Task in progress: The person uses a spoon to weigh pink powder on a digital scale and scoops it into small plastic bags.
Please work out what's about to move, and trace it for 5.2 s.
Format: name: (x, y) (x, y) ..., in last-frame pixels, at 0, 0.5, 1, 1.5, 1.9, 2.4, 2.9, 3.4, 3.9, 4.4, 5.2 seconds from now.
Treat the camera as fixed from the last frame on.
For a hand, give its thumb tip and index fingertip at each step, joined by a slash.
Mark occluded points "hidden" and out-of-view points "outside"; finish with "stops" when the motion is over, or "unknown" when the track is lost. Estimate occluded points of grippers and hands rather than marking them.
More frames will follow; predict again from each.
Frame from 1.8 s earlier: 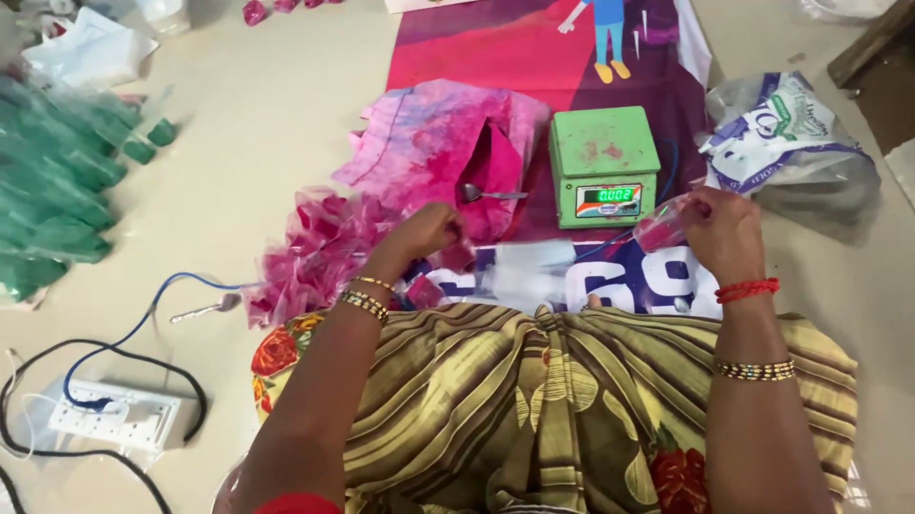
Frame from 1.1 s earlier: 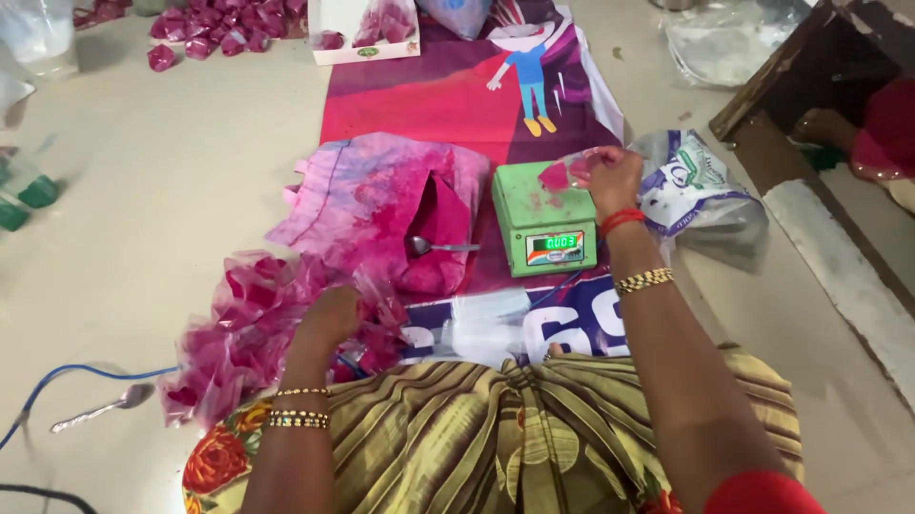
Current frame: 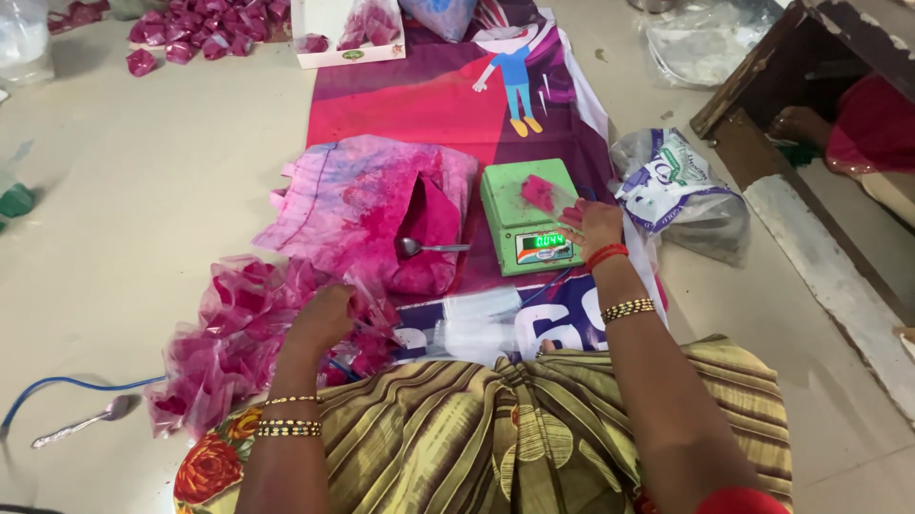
metal spoon: (429, 247) (429, 247) (429, 247) (429, 247) (429, 247) (429, 247) (445, 246) (568, 251) (599, 215) (588, 209) (588, 216)
left hand: (347, 313)/(353, 306) (360, 295)/(349, 275) (338, 295)/(330, 264) (344, 302)/(335, 267) (353, 283)/(341, 273) (380, 280)/(362, 247) (382, 280)/(370, 253) (377, 286)/(369, 260) stops
right hand: (582, 201)/(575, 202) (597, 252)/(592, 251) (528, 311)/(530, 302) (515, 317)/(514, 308) (509, 323)/(503, 313) (481, 249)/(488, 230) (457, 255)/(446, 237) (628, 272)/(623, 257) (633, 227)/(630, 218) (624, 221)/(622, 214) (626, 231)/(624, 227)

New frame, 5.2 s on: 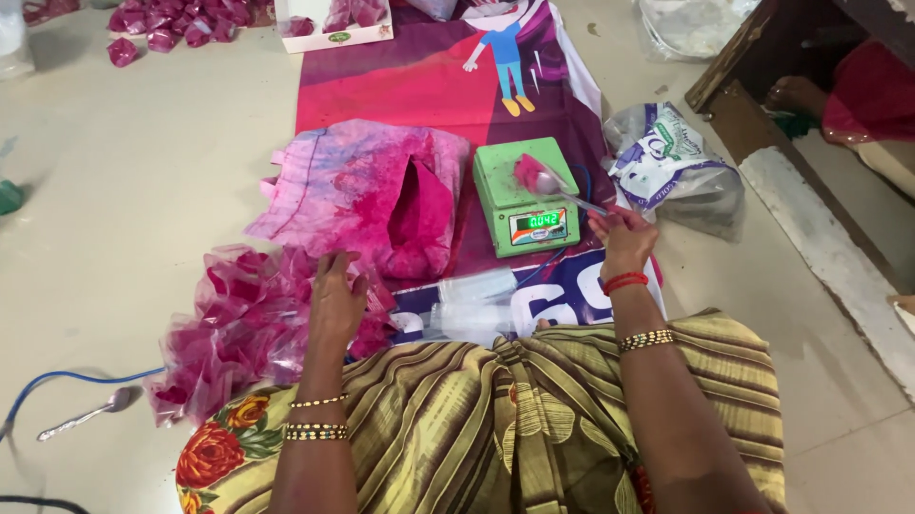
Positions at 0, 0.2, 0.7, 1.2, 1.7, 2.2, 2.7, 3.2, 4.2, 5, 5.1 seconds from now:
metal spoon: (572, 197) (576, 199) (578, 199) (581, 204) (598, 221) (565, 234) (427, 228) stops
small clear plastic bag: hidden hidden hidden hidden hidden hidden hidden (463, 323) (462, 292) (448, 293) (448, 291)
left hand: (362, 278)/(354, 254) (360, 278)/(354, 253) (361, 278)/(355, 254) (362, 278)/(356, 253) (364, 277)/(351, 251) (362, 273)/(352, 248) (361, 269)/(346, 245) (384, 278)/(374, 257) (452, 307)/(444, 292) (424, 287)/(406, 273) (433, 291)/(416, 274)
right hand: (612, 212)/(610, 207) (615, 215)/(612, 211) (617, 214)/(616, 212) (621, 221)/(620, 219) (641, 243)/(640, 242) (622, 256)/(619, 251) (470, 232)/(466, 222) (486, 338)/(484, 311) (486, 306)/(479, 285) (483, 307)/(485, 294) (483, 305)/(487, 292)

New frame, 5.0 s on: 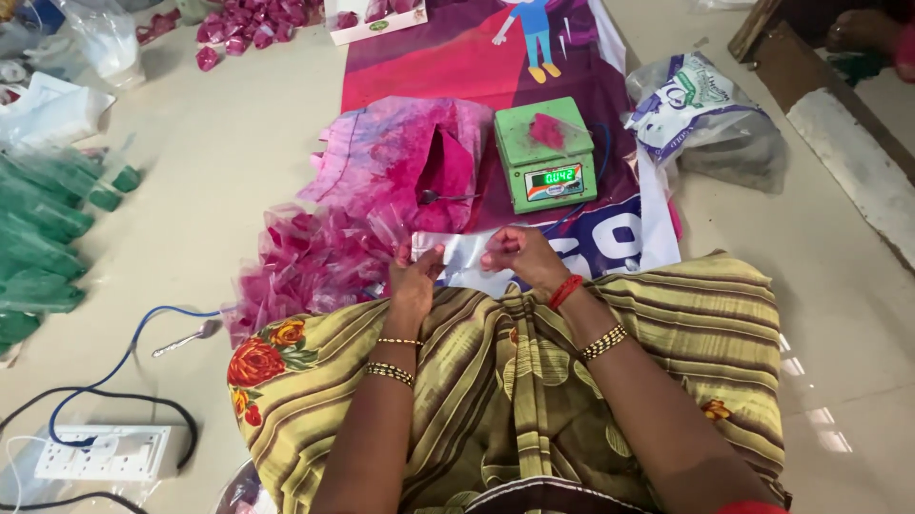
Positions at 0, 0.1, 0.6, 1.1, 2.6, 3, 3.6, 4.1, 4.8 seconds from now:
metal spoon: (446, 197) (446, 197) (446, 197) (446, 197) (446, 197) (447, 216) (457, 205) (469, 199) (447, 235)
small clear plastic bag: (456, 253) (456, 251) (482, 272) (485, 271) (479, 254) (463, 244) (460, 244) (436, 233) (437, 234)
left hand: (436, 249)/(421, 238) (444, 253)/(430, 239) (490, 284)/(486, 252) (492, 270)/(487, 249) (465, 267)/(477, 247) (456, 261)/(464, 250) (454, 264)/(464, 238) (430, 246)/(429, 219) (443, 236)/(441, 222)
right hand: (484, 262)/(487, 251) (485, 261)/(490, 250) (476, 267)/(490, 261) (485, 265)/(485, 257) (493, 255)/(491, 248) (469, 217)/(479, 205) (487, 207)/(484, 202) (528, 193)/(522, 194) (485, 249)/(474, 234)

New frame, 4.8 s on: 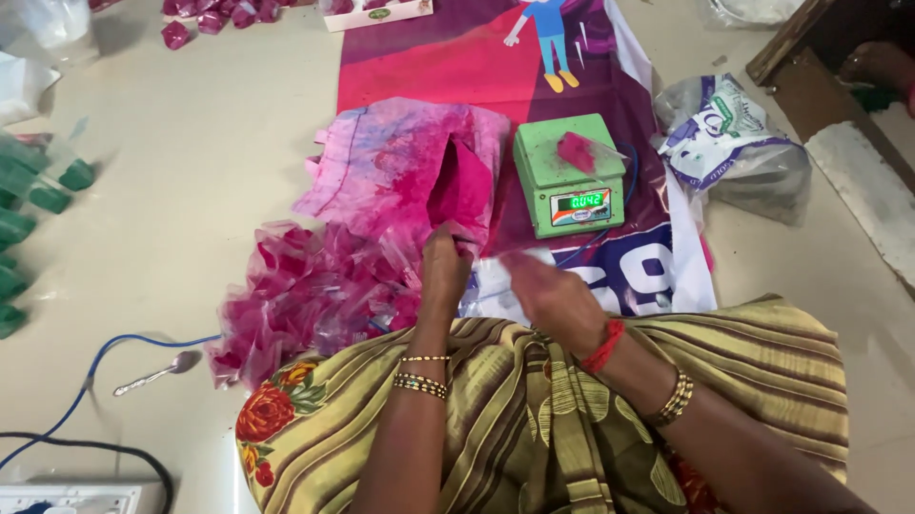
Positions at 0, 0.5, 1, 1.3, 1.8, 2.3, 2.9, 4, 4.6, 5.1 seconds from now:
metal spoon: (483, 258) (666, 196) (630, 167) (617, 171) (622, 167) (623, 172) (630, 179) stops
right hand: (521, 274)/(510, 257) (713, 210)/(709, 201) (668, 179)/(665, 170) (660, 182)/(657, 175) (655, 185)/(653, 174) (660, 189)/(658, 183) (674, 197)/(670, 194) (676, 205)/(670, 206) (660, 197)/(656, 191) (666, 203)/(664, 201)

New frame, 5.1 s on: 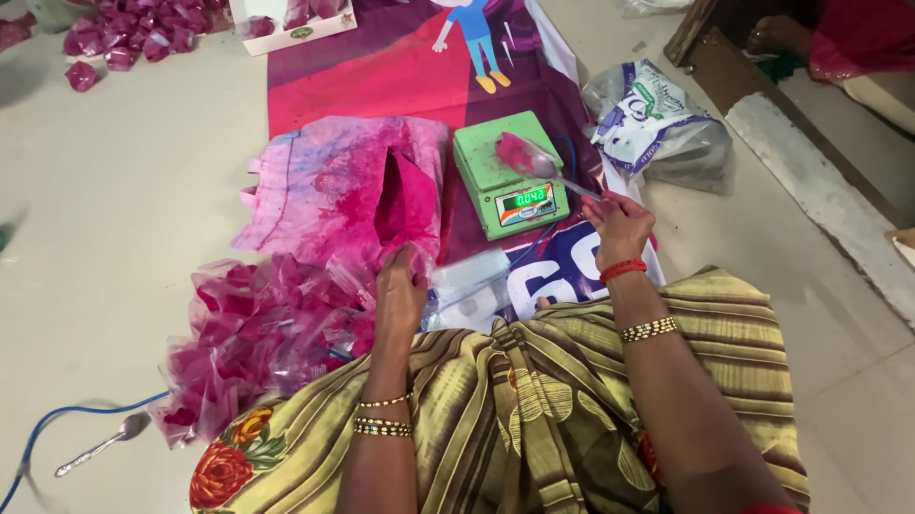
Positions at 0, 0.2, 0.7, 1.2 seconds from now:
right hand: (607, 195)/(604, 194) (605, 195)/(601, 191) (588, 184)/(586, 178) (586, 186)/(584, 181)

